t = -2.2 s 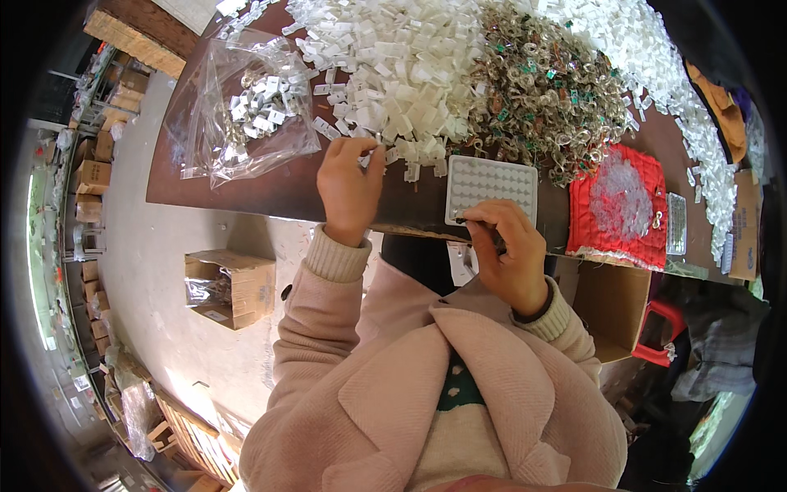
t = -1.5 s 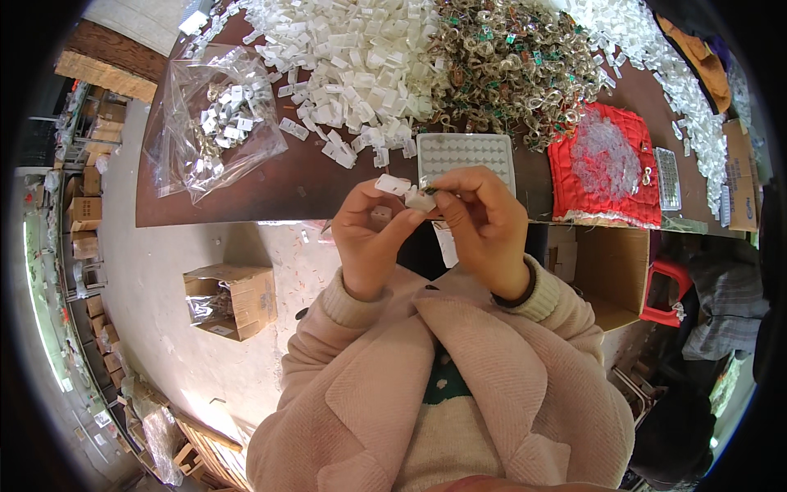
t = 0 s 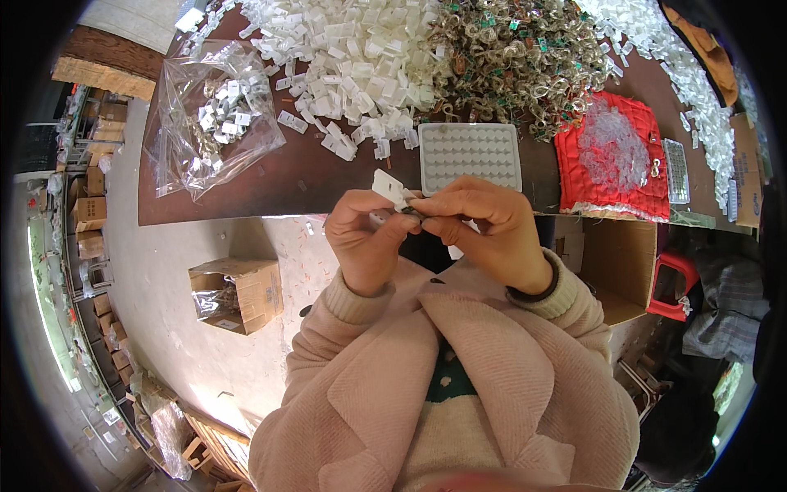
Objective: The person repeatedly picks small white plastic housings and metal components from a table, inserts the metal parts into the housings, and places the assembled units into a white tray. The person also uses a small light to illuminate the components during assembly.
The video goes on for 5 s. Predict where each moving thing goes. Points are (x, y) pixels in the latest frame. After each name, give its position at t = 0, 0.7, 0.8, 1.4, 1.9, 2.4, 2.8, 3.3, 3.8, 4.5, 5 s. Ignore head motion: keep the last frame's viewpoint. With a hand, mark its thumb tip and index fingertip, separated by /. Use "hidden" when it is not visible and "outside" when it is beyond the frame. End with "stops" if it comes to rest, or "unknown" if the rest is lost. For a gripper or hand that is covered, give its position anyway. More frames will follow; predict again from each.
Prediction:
white hinged plastic housing: (397, 194) (394, 191) (389, 188) (384, 173) (400, 174) (405, 179) (381, 181) (407, 184) (442, 198) (450, 192) (453, 186)
coiled LED wire with circuit board: (412, 216) (408, 227) (408, 229) (399, 227) (411, 228) (416, 233) (406, 233) (429, 240) (456, 255) (463, 242) (462, 229)
white dimpled plastic tray cover: (470, 156) (470, 156) (470, 156) (467, 158) (464, 157) (462, 153) (469, 159) (603, 243) hidden hidden hidden
left hand: (407, 218)/(387, 200) (395, 214)/(376, 204) (388, 212)/(376, 203) (375, 192)/(374, 181) (388, 193)/(387, 182) (392, 199)/(390, 186) (368, 200)/(369, 188) (392, 201)/(393, 190) (424, 213)/(427, 202) (435, 206)/(437, 192) (441, 209)/(441, 192)
right hand: (430, 224)/(421, 204) (424, 213)/(442, 199) (417, 218)/(437, 202) (452, 136)/(450, 124) (443, 147)/(446, 134) (442, 198)/(440, 185) (483, 195)/(486, 185) (619, 279)/(622, 275) (536, 209)/(538, 196) (504, 185)/(503, 173) (472, 207)/(468, 193)

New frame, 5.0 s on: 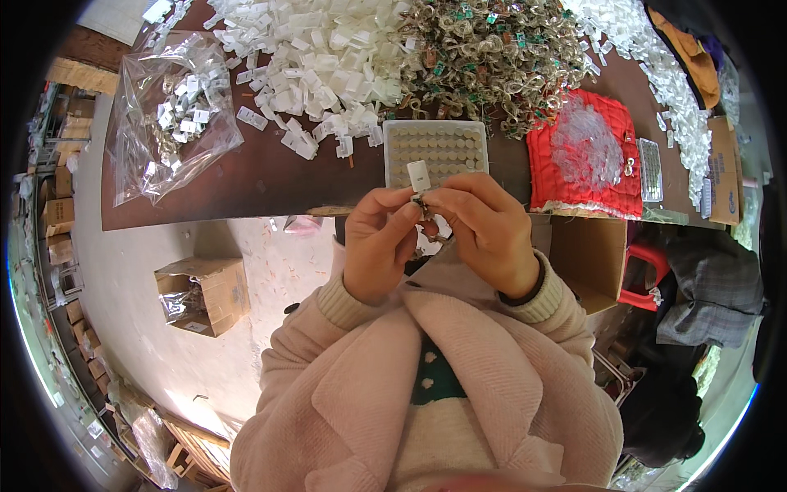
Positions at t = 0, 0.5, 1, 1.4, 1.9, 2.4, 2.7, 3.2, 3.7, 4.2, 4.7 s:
white hinged plastic housing: (419, 186) (411, 189) (402, 185) (412, 203) (400, 210) (400, 215) (426, 218) (428, 218) (440, 219) (435, 218) (416, 219)
coiled LED wire with circuit board: (429, 231) (419, 245) (413, 243) (413, 264) (413, 263) (415, 268) (436, 263) (434, 265) (441, 258) (430, 257) (415, 252)
left hand: (407, 210)/(407, 192) (396, 210)/(399, 199) (387, 202)/(393, 193) (389, 208)/(397, 199) (382, 203)/(392, 200) (385, 208)/(404, 204) (412, 207)/(427, 199) (412, 210)/(424, 197) (424, 213)/(433, 203) (422, 227)/(420, 209) (405, 229)/(401, 212)
right hand: (439, 209)/(435, 195) (429, 203)/(428, 196) (414, 220)/(406, 200) (412, 190)/(409, 174) (416, 226)/(406, 212) (419, 230)/(413, 218) (536, 193)/(540, 178) (570, 180)/(574, 174) (526, 200)/(521, 188) (447, 242)/(442, 222) (432, 223)/(430, 217)

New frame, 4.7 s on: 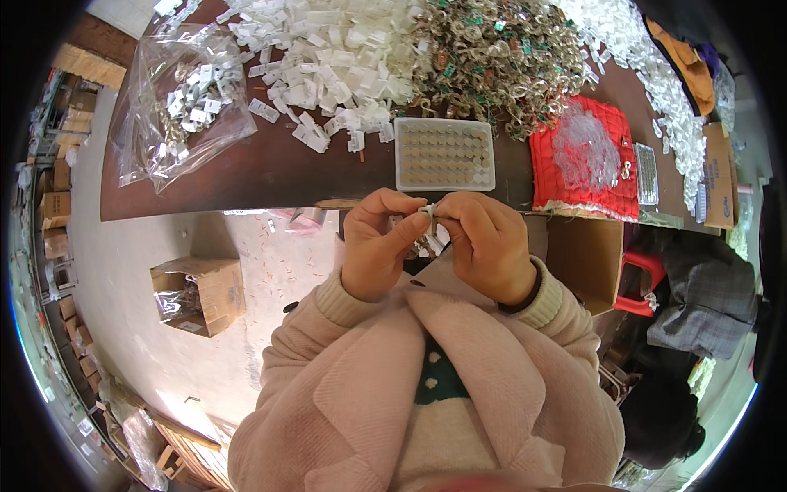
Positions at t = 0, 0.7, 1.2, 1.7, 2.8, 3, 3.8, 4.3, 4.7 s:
white hinged plastic housing: (427, 212) (328, 222) hidden hidden hidden hidden hidden hidden hidden
coiled LED wire with circuit board: (424, 244) (352, 236) (362, 233) (367, 230) (370, 231) (357, 229) (345, 237) (336, 243) (327, 241)
white hinged plastic housing: hidden (359, 146) (346, 169) (349, 175) (356, 172) (340, 162) (313, 196) (303, 192) (281, 193)
coiled LED wire with circuit board: hidden hidden hidden (425, 87) (440, 52) (407, 72) (335, 156) (345, 174) (344, 174)
coiled LED wire with brown circuit board: hidden hidden hidden hidden hidden (404, 97) (346, 201) (353, 207) (352, 215)
left hand: (416, 221)/(412, 205) (326, 191)/(333, 188) (337, 177)/(357, 165) (334, 183)/(357, 168) (346, 182)/(364, 166) (335, 180)/(350, 156) (321, 213)/(316, 178) (300, 215)/(321, 181) (277, 211)/(290, 179)
right hand: (442, 216)/(441, 209) (370, 159)/(364, 152) (432, 127)/(422, 120) (425, 94)/(421, 76) (453, 47)/(445, 37) (423, 70)/(409, 62) (351, 149)/(336, 135) (343, 186)/(329, 155) (359, 174)/(338, 158)

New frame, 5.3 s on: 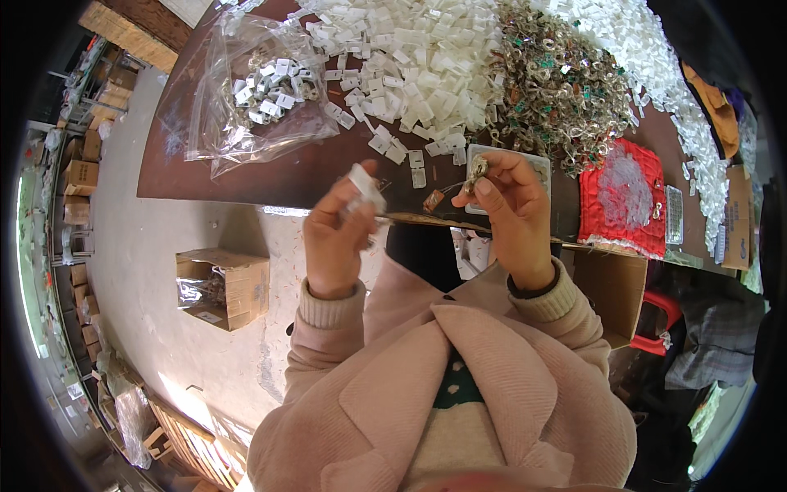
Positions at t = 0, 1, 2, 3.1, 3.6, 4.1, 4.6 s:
white hinged plastic housing: hidden (407, 254) (411, 238) hidden hidden hidden hidden
white hinged plastic housing: (366, 188) (443, 249) (431, 222) (430, 194) (464, 188) (450, 189) (447, 192)
coiled LED wire with circuit board: (476, 172) hidden (458, 232) (447, 238) (476, 208) (458, 217) (454, 219)
coiled LED wire with brown circuit board: (453, 192) (367, 206) stops
left hand: (373, 203)/(375, 183) (441, 262)/(445, 236) (440, 242)/(434, 213) (431, 219)/(419, 203) (301, 79)/(292, 53) (449, 219)/(445, 195) (440, 223)/(443, 203)
right hand: (478, 182)/(477, 158) (468, 240)/(461, 221) (466, 237)/(468, 219) (463, 228)/(457, 210) (487, 215)/(487, 195) (481, 232)/(475, 215) (477, 238)/(472, 216)

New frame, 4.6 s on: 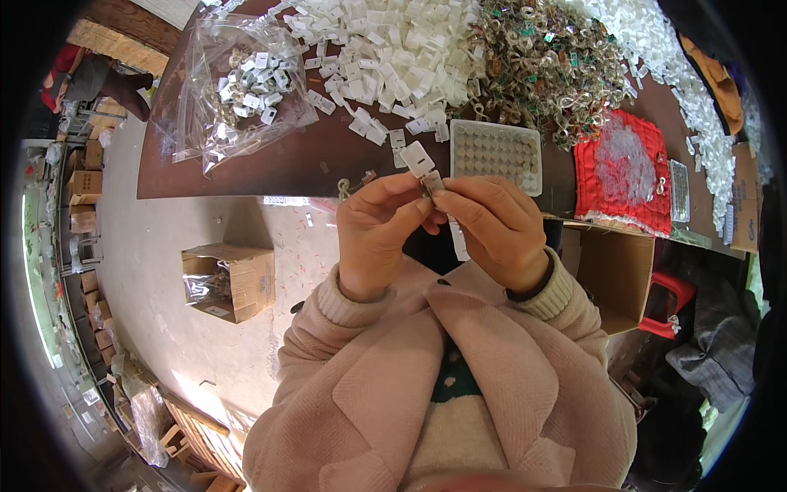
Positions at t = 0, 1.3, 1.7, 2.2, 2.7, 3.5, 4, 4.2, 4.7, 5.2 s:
white hinged plastic housing: (424, 169) (427, 175) (438, 172) (422, 182) (423, 188) (416, 175) (461, 187) (473, 186) (474, 189) (476, 197)
coiled LED wire with circuit board: (433, 197) (436, 196) (459, 217) (476, 218) (472, 214) (446, 224) (469, 233) (478, 230) (471, 243) (468, 245)
left hand: (420, 201)/(421, 181) (429, 200)/(429, 177) (431, 205)/(429, 173) (427, 210)/(409, 193) (427, 212)/(406, 196) (413, 198)/(405, 181) (446, 203)/(446, 188) (457, 203)/(460, 188) (461, 211)/(461, 195) (461, 212)/(462, 202)
right hand: (459, 215)/(448, 192) (454, 227)/(444, 203) (467, 203)/(462, 190) (455, 216)/(457, 199) (456, 211)/(464, 194) (530, 191)/(531, 176) (517, 187)/(514, 174) (507, 196)/(507, 182) (493, 215)/(492, 199) (489, 217)/(487, 204)

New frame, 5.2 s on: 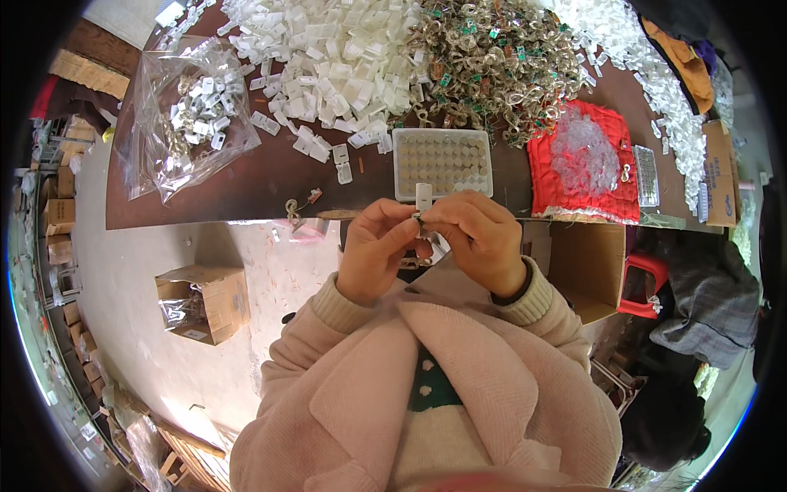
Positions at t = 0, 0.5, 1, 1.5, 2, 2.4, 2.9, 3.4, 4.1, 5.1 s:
white hinged plastic housing: (423, 207) (405, 198) (413, 197) (407, 200) (398, 201) (410, 216) (398, 216) (394, 220) (445, 221) (433, 230)
coiled LED wire with circuit board: (418, 256) (410, 243) (423, 247) (416, 253) (403, 259) (399, 266) (406, 253) (399, 258) (442, 257) (420, 263)
left hand: (408, 224)/(409, 213) (392, 213)/(392, 202) (399, 213)/(400, 206) (395, 222)/(395, 210) (381, 217)/(384, 207) (392, 223)/(399, 214) (374, 215)/(394, 200) (386, 221)/(403, 214) (428, 208)/(438, 220) (418, 234)/(419, 220)
right hand: (437, 226)/(432, 213) (462, 193)/(455, 178) (434, 206)/(434, 198) (423, 215)/(421, 203) (413, 234)/(404, 214) (417, 205)/(410, 190) (410, 235)/(407, 220) (422, 234)/(415, 223) (564, 192)/(568, 187) (447, 261)/(436, 236)

